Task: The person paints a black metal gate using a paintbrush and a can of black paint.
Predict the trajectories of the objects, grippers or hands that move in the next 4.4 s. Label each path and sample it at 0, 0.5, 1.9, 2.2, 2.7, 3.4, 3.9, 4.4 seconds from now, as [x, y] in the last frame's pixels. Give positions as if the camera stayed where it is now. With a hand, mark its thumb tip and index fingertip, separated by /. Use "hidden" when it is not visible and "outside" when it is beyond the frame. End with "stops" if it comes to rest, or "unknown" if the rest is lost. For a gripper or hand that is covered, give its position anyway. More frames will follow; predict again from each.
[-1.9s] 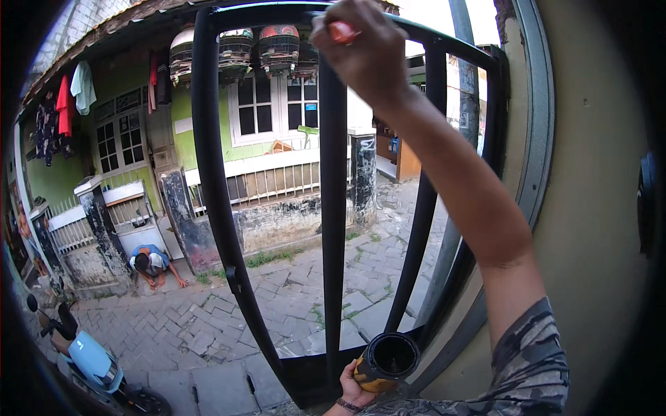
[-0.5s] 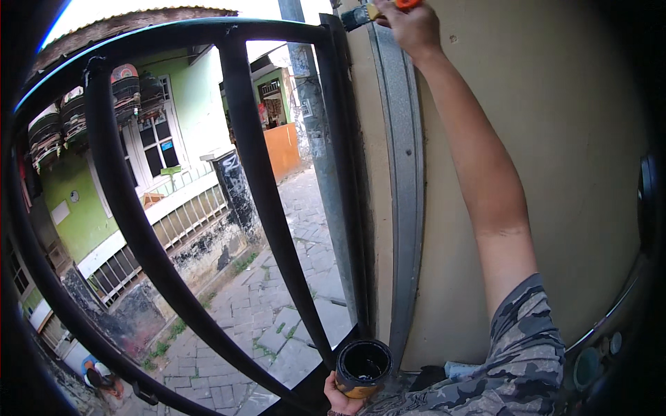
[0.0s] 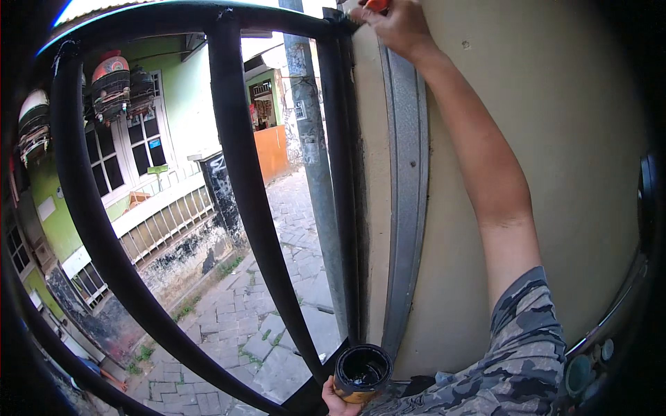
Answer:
paintbrush with orange-tipped handle: [362, 11] [343, 4] [360, 4] [369, 10] [351, 33] [429, 147] [468, 325] [447, 335]
yellow and red can of black paint: [362, 373] [369, 371] [366, 369] [365, 371] [362, 372] [369, 357] [418, 326] [440, 341]
left hand: [326, 377]/[350, 365] [332, 374]/[354, 362] [331, 373]/[354, 362] [332, 372]/[354, 361] [332, 375]/[353, 365] [337, 364]/[359, 351] [371, 325]/[397, 314] [405, 327]/[430, 315]
right hand: [350, 5]/outside outside outside/[371, 1] [375, 2]/[384, 3] [354, 10]/[365, 15] [439, 139]/[443, 136] [481, 337]/[487, 323] [457, 351]/[452, 341]

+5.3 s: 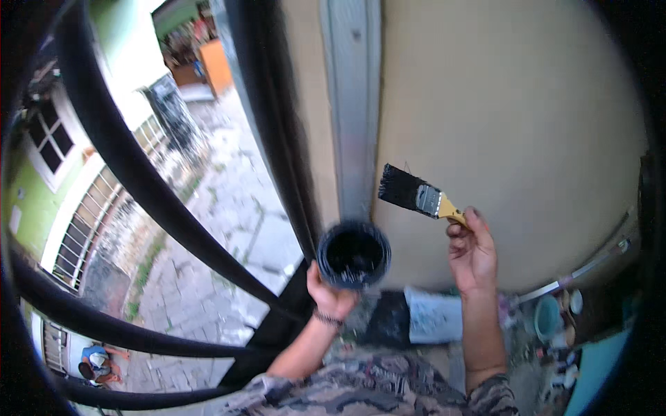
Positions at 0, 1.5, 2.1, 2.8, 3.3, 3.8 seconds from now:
paintbrush with orange-tipped handle: [437, 205] outside outside outside outside outside
yellow and red can of black paint: [354, 256] [314, 289] [312, 288] stops
left hand: [312, 261]/[337, 242] [280, 297]/[301, 277] [278, 296]/[299, 274] [275, 295]/[297, 273] [276, 295]/[297, 275] [273, 298]/[295, 278]
right hand: [469, 206]/[466, 203] outside outside outside outside outside

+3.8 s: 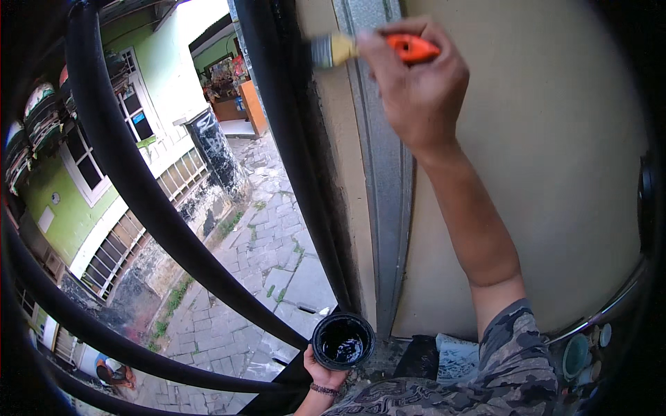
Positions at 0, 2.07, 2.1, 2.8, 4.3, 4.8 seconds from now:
paintbrush with orange-tipped handle: [348, 48] [345, 176] [347, 158] [330, 126] [381, 297] [426, 352]
yellow and red can of black paint: [342, 341] [337, 340] [337, 340] [339, 344] [331, 357] [373, 337]
left hand: [306, 343]/[329, 326] [300, 342]/[320, 325] [300, 342]/[320, 325] [301, 350]/[323, 334] [298, 358]/[317, 342] [324, 336]/[348, 319]
right hand: [354, 34]/[372, 34] [346, 197]/[354, 193] [347, 187]/[356, 184] [344, 127]/[358, 127] [388, 300]/[394, 301] [447, 361]/[461, 354]

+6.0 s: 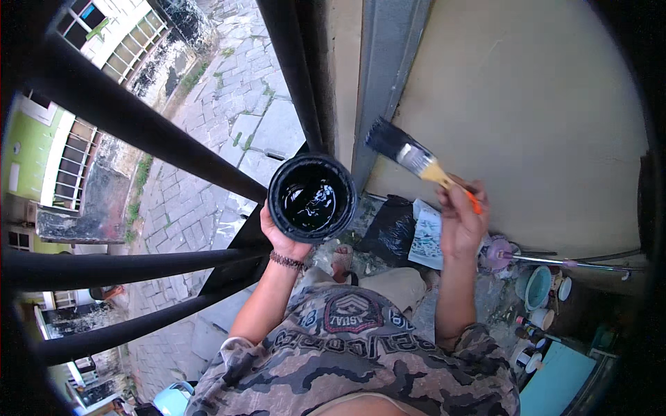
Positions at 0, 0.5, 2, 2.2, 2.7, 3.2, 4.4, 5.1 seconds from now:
paintbrush with orange-tipped handle: [429, 168] [342, 133] [339, 156] [325, 127] [327, 151] [336, 171] [343, 175] [335, 177]
yellow and red can of black paint: [311, 199] [290, 246] [291, 242] [286, 245] [284, 246] [290, 241] [303, 242] [295, 246]
left hand: [265, 200]/[293, 179] [267, 224]/[295, 210] [281, 211]/[307, 204] [276, 217]/[301, 207] [284, 217]/[312, 217] [289, 218]/[314, 219] [302, 220]/[324, 225] [297, 226]/[319, 228]
right hand: [454, 185]/[459, 186] [344, 138]/[355, 138] [333, 161]/[340, 164] [324, 148]/[334, 149] [328, 166]/[335, 169] [331, 181]/[336, 183] [333, 184]/[340, 186] [332, 186]/[338, 189]

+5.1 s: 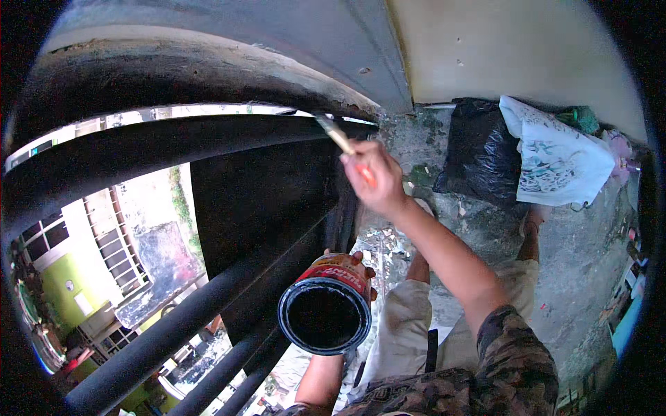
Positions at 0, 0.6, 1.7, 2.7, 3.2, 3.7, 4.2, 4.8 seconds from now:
paintbrush with orange-tipped handle: [341, 140] [357, 127] [387, 139] [400, 260] [494, 231] [374, 123] [371, 125] [365, 121]
yellow and red can of black paint: [326, 306] [350, 282] [361, 284] [404, 227] [388, 214] [387, 248] [375, 269] [375, 271]
left hand: [321, 260]/[355, 253] [336, 252]/[355, 234] [348, 256]/[369, 242] [343, 233]/[373, 172] [347, 213]/[360, 191] [357, 236]/[374, 215] [360, 249]/[371, 240] [356, 256]/[365, 245]
right hand: [346, 161]/[359, 162] [364, 140]/[375, 140] [389, 142]/[395, 142] [420, 281]/[415, 282] [507, 239]/[518, 231] [390, 129]/[396, 126] [387, 132]/[394, 130] [380, 136]/[389, 133]

